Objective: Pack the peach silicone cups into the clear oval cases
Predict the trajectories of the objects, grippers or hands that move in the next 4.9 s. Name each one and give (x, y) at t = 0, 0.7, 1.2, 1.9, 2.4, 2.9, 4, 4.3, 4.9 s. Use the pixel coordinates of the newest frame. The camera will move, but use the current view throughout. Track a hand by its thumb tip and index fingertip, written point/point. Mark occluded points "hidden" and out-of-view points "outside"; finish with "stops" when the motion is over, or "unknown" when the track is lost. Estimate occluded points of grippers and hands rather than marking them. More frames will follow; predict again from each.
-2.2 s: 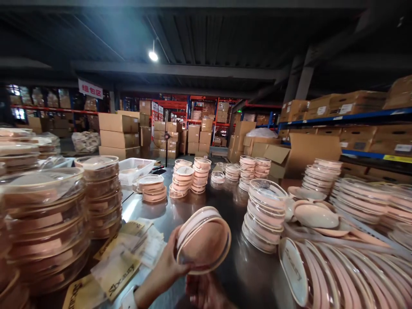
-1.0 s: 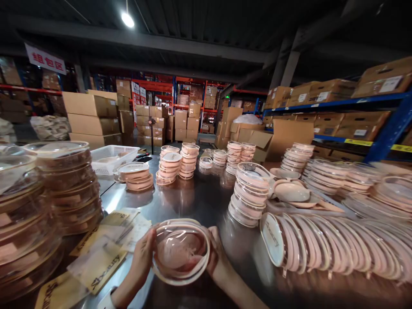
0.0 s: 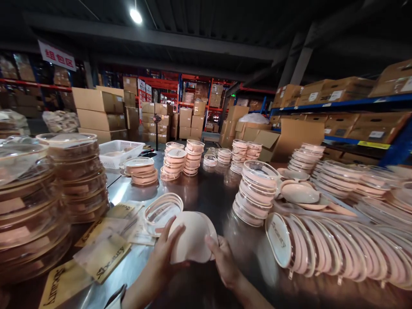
pair of peach silicone cups: (192, 238) (181, 245) (187, 255) (188, 256) (190, 256) (190, 259) (236, 255) (222, 252) (196, 279)
small white translucent packet: hidden hidden hidden hidden hidden hidden (138, 227) (138, 217) (170, 273)
left hand: (183, 251)/(180, 224) (185, 243)/(187, 247) (191, 264)/(198, 266) (193, 277)/(200, 270) (193, 289)/(196, 271) (193, 294)/(194, 283) (147, 233)/(139, 225) (136, 211)/(137, 214) (177, 243)/(172, 251)
right hand: (207, 232)/(203, 244) (193, 246)/(190, 235) (194, 244)/(198, 269) (193, 250)/(201, 276) (196, 246)/(198, 270) (192, 257)/(193, 270) (222, 234)/(219, 246) (213, 229)/(208, 242) (195, 242)/(189, 239)

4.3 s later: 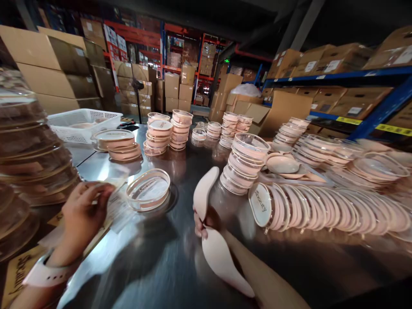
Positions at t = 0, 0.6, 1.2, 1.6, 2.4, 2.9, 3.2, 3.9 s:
clear oval zip case: (148, 189) (148, 189) (148, 189) (148, 189) (152, 187) (143, 192) (162, 202) (168, 222)
pair of peach silicone cups: (211, 232) (180, 265) (180, 265) (169, 258) (154, 243) (183, 206) (174, 225) (167, 218)
small white translucent packet: (116, 196) (158, 245) (147, 279) (149, 245) (177, 265) hidden hidden hidden
left hand: (112, 190)/(114, 193) (163, 218)/(159, 225) (141, 246)/(143, 249) (144, 221)/(147, 224) (155, 205)/(155, 195) (143, 201)/(148, 199) (155, 211)/(163, 205) (160, 225)/(168, 204)
right hand: (201, 202)/(196, 213) (183, 215)/(177, 211) (209, 256)/(193, 269) (193, 264)/(174, 277) (187, 219)/(183, 226) (194, 212)/(196, 205) (191, 227)/(185, 222) (194, 212)/(182, 206)

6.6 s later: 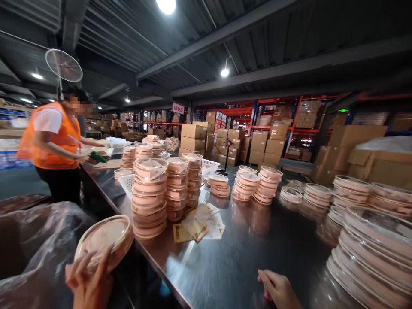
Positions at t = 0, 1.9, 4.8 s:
clear oval zip case: (103, 245) hidden (170, 215)
pair of peach silicone cups: (103, 241) hidden (170, 213)
right hand: (258, 268)/(258, 287) (254, 278)/(254, 292) unknown

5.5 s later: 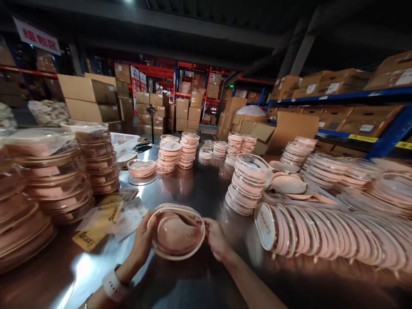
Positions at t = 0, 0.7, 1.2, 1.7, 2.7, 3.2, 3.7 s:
clear oval zip case: (176, 232) (174, 231) (166, 215) (158, 200) stops
pair of peach silicone cups: (176, 233) (180, 233) (229, 211) (189, 259) (179, 269) (173, 264) (168, 257)
small white translucent packet: hidden hidden (223, 184) (173, 232) (198, 209) (174, 226) (170, 222)
right hand: (199, 217)/(196, 223) (195, 226)/(196, 235) (242, 200)/(237, 200) (201, 223)/(199, 212) (207, 226)/(200, 219) (184, 280)/(171, 284) (183, 261)/(183, 260)

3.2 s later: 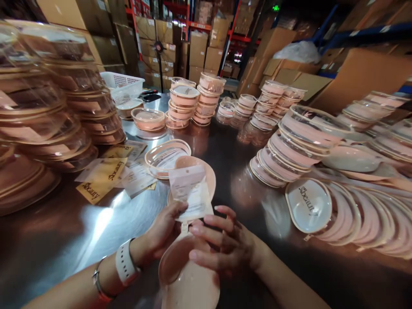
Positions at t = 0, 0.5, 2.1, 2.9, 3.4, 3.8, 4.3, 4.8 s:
clear oval zip case: (165, 158) (165, 158) (165, 158) (165, 158) (177, 158) (186, 165) (225, 234) (219, 222)
pair of peach silicone cups: (190, 236) (184, 229) (221, 191) (201, 198) (238, 180) (220, 186) (220, 219) (216, 210)
small white translucent packet: (191, 193) (186, 188) (204, 196) hidden hidden hidden hidden hidden
yellow printed card: (103, 178) (103, 178) hidden hidden (212, 193) hidden hidden hidden
left hand: (191, 205)/(201, 214) (192, 199)/(200, 202) unknown
right hand: (203, 254)/(189, 262) (204, 241)/(203, 237) (235, 192)/(219, 186) (200, 224)/(209, 184) (236, 192)/(240, 172) (233, 195)/(222, 186) (250, 214)/(247, 188) (240, 197)/(241, 190)

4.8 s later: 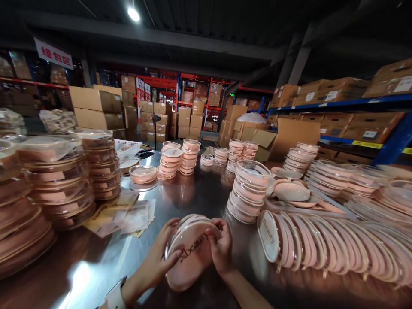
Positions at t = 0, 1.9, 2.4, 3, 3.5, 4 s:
clear oval zip case: (192, 250) (181, 229) (184, 230) (180, 230) (172, 238) outside
pair of peach silicone cups: (192, 244) (183, 222) (186, 222) (180, 229) (171, 234) outside
right hand: (207, 229)/(210, 226) (185, 240)/(173, 271) (189, 243)/(190, 257) (205, 225)/(209, 238) (182, 253)/(181, 272) (177, 261)/(175, 275)

